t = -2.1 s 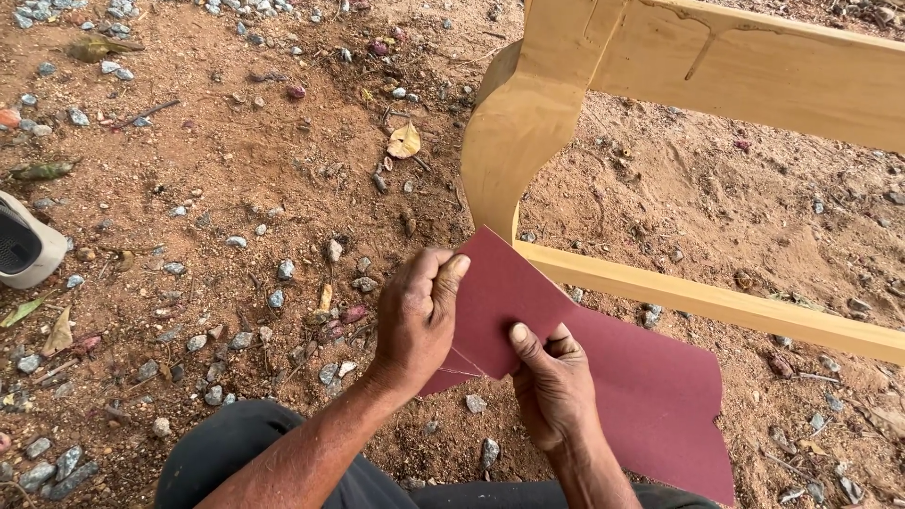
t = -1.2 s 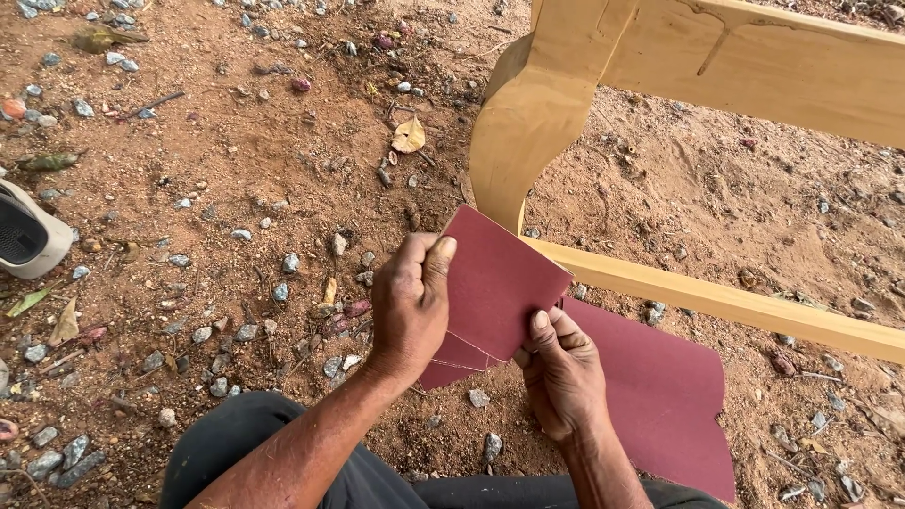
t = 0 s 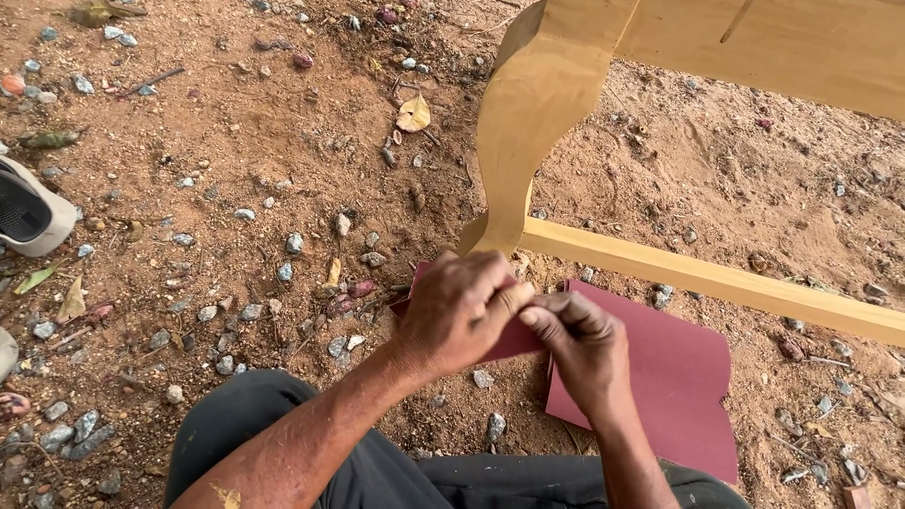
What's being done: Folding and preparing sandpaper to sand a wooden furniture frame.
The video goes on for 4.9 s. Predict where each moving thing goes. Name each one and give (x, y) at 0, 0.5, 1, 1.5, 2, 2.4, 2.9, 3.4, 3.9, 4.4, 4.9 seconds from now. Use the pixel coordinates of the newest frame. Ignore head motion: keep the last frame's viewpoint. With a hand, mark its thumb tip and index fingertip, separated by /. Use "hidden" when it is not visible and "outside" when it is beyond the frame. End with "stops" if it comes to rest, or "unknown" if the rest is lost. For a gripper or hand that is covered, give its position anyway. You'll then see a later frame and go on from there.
maroon sandpaper strip with beige backing: (502, 328) (490, 324) (495, 339) (493, 326) (485, 319) (492, 335) (486, 336) (485, 330) (483, 345) (496, 326) (480, 326)
left hand: (527, 295)/(503, 298) (500, 262)/(496, 274) (525, 293)/(506, 298) (515, 280)/(493, 285) (491, 258)/(480, 273) (514, 280)/(497, 288) (518, 296)/(497, 298) (515, 288)/(497, 290) (525, 305)/(501, 298) (486, 255)/(478, 267) (493, 253)/(479, 260)
right hand: (533, 321)/(529, 315) (540, 316)/(532, 309) (537, 316)/(526, 309) (534, 316)/(525, 311) (550, 317)/(541, 314) (538, 318)/(533, 308) (537, 319)/(531, 313) (548, 317)/(545, 309) (533, 309)/(529, 310) (569, 308)/(575, 307) (556, 317)/(554, 311)

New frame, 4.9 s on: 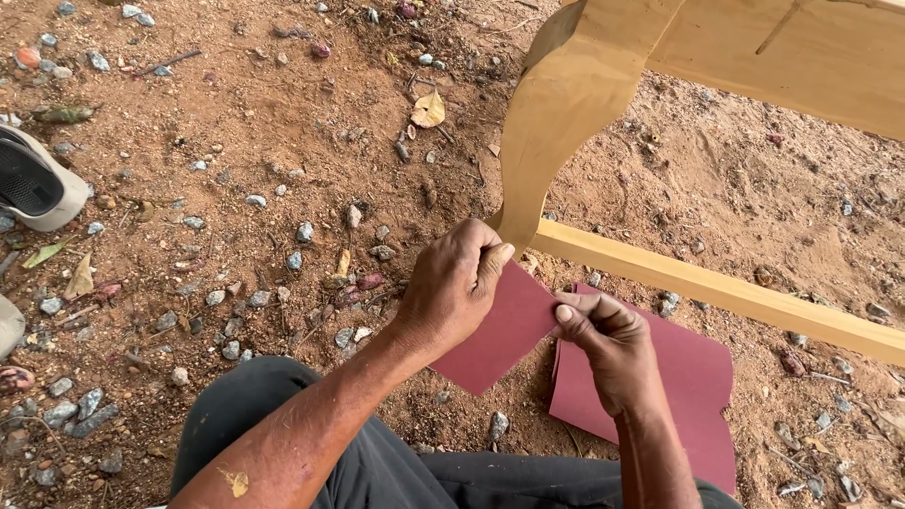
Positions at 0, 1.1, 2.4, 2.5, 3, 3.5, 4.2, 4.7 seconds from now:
maroon sandpaper strip with beige backing: (489, 322) (504, 313) (508, 278) (508, 278) (513, 279) (512, 289) (514, 296) (523, 297)
left hand: (506, 249)/(492, 257) (523, 258)/(503, 264) (506, 265)/(485, 215) (507, 266)/(486, 213) (512, 273)/(483, 218) (514, 268)/(481, 256) (498, 284)/(485, 281) (487, 280)/(479, 286)
right hand: (566, 317)/(563, 311) (555, 314)/(552, 305) (557, 305)/(554, 298) (558, 304)/(554, 298) (561, 305)/(555, 298) (570, 311)/(572, 303) (567, 333)/(543, 298) (536, 329)/(534, 322)

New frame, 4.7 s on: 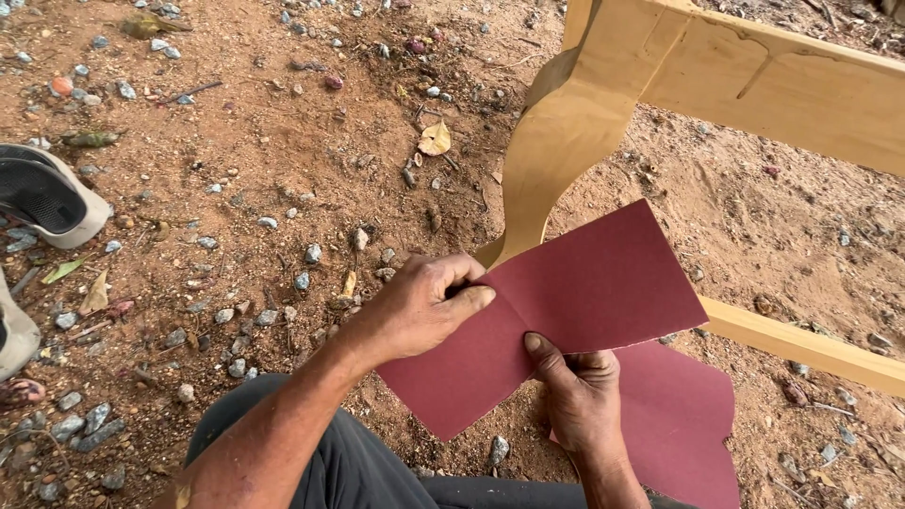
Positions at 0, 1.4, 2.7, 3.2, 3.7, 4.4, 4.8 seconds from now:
maroon sandpaper strip with beige backing: (523, 314) (493, 380) (541, 358) (544, 359) (550, 357) (551, 351) (550, 348)
left hand: (488, 296)/(480, 303) (524, 334)/(519, 291) (543, 320)/(530, 287) (540, 318)/(527, 292) (534, 315)/(527, 290) (523, 305)/(527, 286) (520, 300)/(523, 284)
right hand: (536, 346)/(533, 339) (514, 370)/(520, 313) (594, 336)/(561, 327) (594, 335)/(563, 324) (590, 342)/(577, 321) (582, 337)/(578, 317) (579, 332)/(574, 316)

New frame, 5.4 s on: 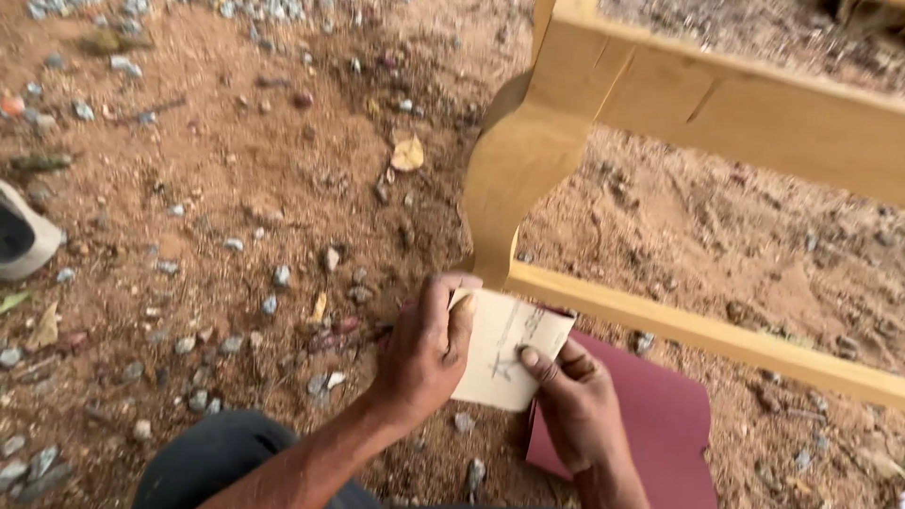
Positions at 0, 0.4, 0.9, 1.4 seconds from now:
maroon sandpaper strip with beige backing: (503, 351) (497, 341) (494, 334) (508, 345)
right hand: (531, 358)/(526, 342) (538, 352)/(535, 343) (538, 341)/(530, 340) (559, 335)/(550, 334)

